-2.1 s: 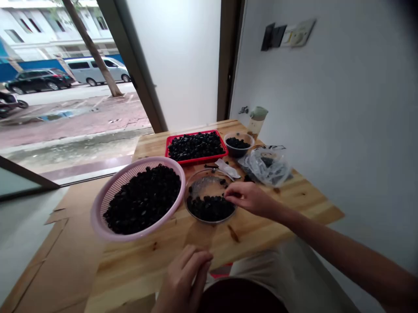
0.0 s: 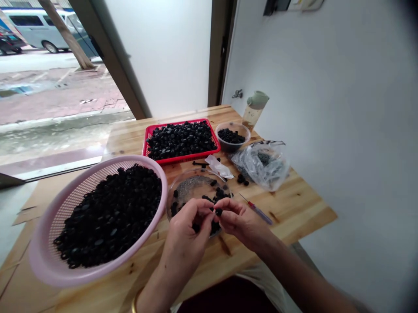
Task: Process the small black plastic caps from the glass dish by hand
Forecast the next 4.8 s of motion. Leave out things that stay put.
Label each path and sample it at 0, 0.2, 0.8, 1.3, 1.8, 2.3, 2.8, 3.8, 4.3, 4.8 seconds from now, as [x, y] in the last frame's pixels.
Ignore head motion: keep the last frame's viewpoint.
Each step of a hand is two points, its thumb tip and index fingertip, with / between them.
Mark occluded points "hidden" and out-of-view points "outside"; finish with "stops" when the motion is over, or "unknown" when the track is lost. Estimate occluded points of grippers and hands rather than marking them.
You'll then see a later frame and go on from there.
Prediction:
small black plastic cap: [218, 211] [216, 213] [204, 227] [208, 222] [204, 227] [212, 231] [214, 223] [212, 226] [208, 229] [203, 237]
black plastic ring piece: hidden hidden hidden hidden [170, 243] [201, 227] [204, 224] [201, 227] [199, 229] [200, 237]
left hand: [210, 214]/[216, 211] [207, 215]/[212, 209] [197, 229]/[204, 229] [115, 231]/[110, 237] [164, 243]/[169, 230] [200, 229]/[203, 222] [206, 229]/[207, 221] [200, 230]/[202, 222] [199, 234]/[198, 223] [197, 242]/[199, 232]
right hand: [222, 214]/[216, 209] [220, 215]/[212, 211] [204, 228]/[204, 226] [204, 223]/[207, 219] [204, 227]/[201, 225] [213, 232]/[208, 228] [216, 224]/[214, 219] [211, 229]/[210, 224] [208, 233]/[206, 232] [205, 243]/[202, 239]

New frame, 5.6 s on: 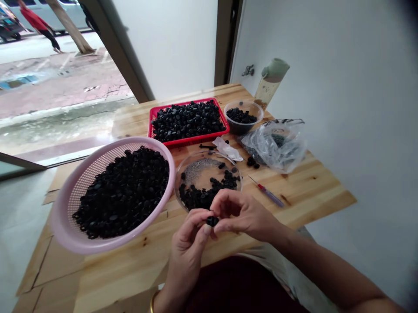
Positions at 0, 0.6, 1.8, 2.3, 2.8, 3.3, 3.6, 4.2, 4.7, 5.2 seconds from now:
small black plastic cap: [213, 221] [220, 245] hidden hidden hidden hidden hidden hidden hidden hidden
black plastic ring piece: [211, 222] [219, 246] hidden hidden hidden hidden hidden hidden hidden hidden
small black plastic cap: hidden hidden hidden [218, 162] [233, 171] [234, 172] [234, 175] stops
left hand: [207, 224]/[214, 218] [214, 245]/[225, 240] [184, 224]/[195, 218] [192, 183]/[201, 184] [200, 172]/[200, 176] [195, 172]/[198, 173] [197, 171]/[198, 173] [195, 172]/[199, 171] [200, 174]/[200, 179] [210, 165]/[208, 165]
right hand: [213, 233]/[217, 215] [224, 267]/[222, 240] [195, 187]/[189, 192] [218, 164]/[216, 161] [233, 173]/[231, 171] [236, 175]/[233, 171] [236, 177]/[233, 174] stops

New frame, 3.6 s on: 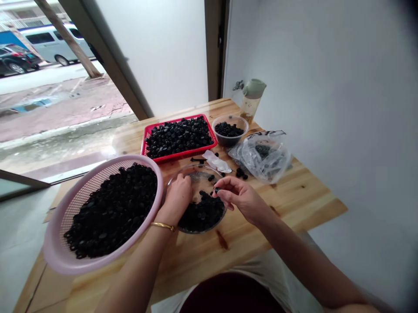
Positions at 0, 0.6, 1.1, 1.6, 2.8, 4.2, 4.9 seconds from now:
small black plastic cap: [216, 190] [218, 191] [218, 192] [218, 192] [205, 203] [200, 215] [199, 223]
left hand: [188, 186]/[189, 187] [184, 187]/[190, 185] [191, 188]/[191, 193] [196, 180]/[195, 180] [201, 204]/[202, 206] [115, 216]/[121, 212] [186, 227]/[188, 217]
right hand: [217, 193]/[216, 189] [219, 193]/[217, 188] [219, 193]/[216, 190] [220, 193]/[216, 190] [202, 205]/[203, 202] [197, 216]/[200, 212] [199, 225]/[198, 222]

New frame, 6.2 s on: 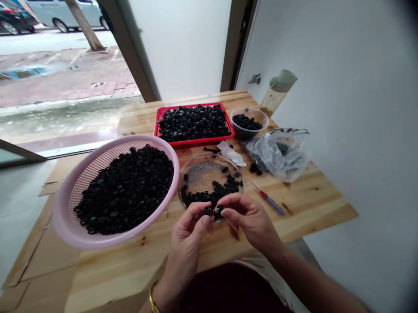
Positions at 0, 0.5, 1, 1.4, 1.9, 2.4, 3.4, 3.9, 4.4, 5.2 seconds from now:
small black plastic cap: [219, 210] [216, 212] [211, 217] [210, 219] [211, 222] [221, 234] hidden hidden hidden hidden
black plastic ring piece: [208, 210] [203, 212] [207, 216] [208, 219] [209, 222] [220, 234] hidden hidden hidden hidden
left hand: [208, 215]/[209, 206] [204, 216]/[202, 205] [207, 222]/[205, 211] [207, 223]/[207, 214] [208, 227]/[211, 218] [218, 236]/[225, 230] [181, 226]/[186, 205] [187, 225]/[195, 217] [200, 186]/[208, 187] [196, 183]/[199, 183]
right hand: [220, 212]/[218, 206] [213, 218]/[212, 214] [214, 222]/[210, 218] [212, 225]/[211, 220] [211, 230]/[212, 225] [223, 246]/[221, 234] [197, 153]/[205, 157] [208, 188]/[202, 193] [222, 176]/[227, 176] [205, 175]/[205, 178]

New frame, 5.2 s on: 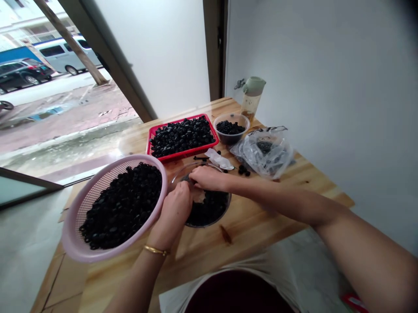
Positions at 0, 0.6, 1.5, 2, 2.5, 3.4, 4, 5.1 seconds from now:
small black plastic cap: hidden [204, 190] [205, 199] [196, 206] [202, 202] [198, 220] [204, 217] [202, 217]
left hand: [186, 192]/[190, 192] [196, 197]/[196, 195] [199, 200]/[192, 198] [195, 209]/[194, 210] [132, 206]/[131, 206] [190, 220]/[196, 209] [197, 219]/[196, 213] [194, 222]/[194, 213]
right hand: [196, 183]/[195, 187] [205, 191]/[198, 190] [203, 202]/[203, 195] [199, 213]/[196, 210] [200, 205]/[200, 201] [199, 225]/[192, 219] [204, 223]/[200, 215] [202, 221]/[196, 217]

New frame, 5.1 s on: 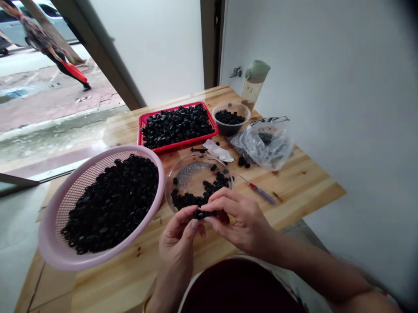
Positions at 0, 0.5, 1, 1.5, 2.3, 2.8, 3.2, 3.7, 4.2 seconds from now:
small black plastic cap: [207, 214] [202, 217] [199, 218] [201, 220] [206, 218] [205, 218] [202, 219] [198, 223] [195, 225]
black plastic ring piece: [198, 215] [198, 218] [196, 218] [198, 221] [198, 220] [196, 220] [193, 220] [194, 224] [192, 225]
left hand: [198, 219]/[196, 209] [198, 222]/[196, 213] [197, 221]/[197, 213] [197, 223]/[199, 215] [195, 223]/[197, 216] [193, 222]/[195, 215] [191, 225]/[190, 213] [192, 229]/[192, 219] [191, 229]/[192, 220]
right hand: [208, 218]/[201, 214] [207, 220]/[198, 218] [204, 222]/[191, 215] [201, 226]/[199, 220] [207, 223]/[205, 214] [206, 223]/[203, 215] [205, 221]/[196, 218] [204, 227]/[196, 224] [196, 232]/[190, 227]

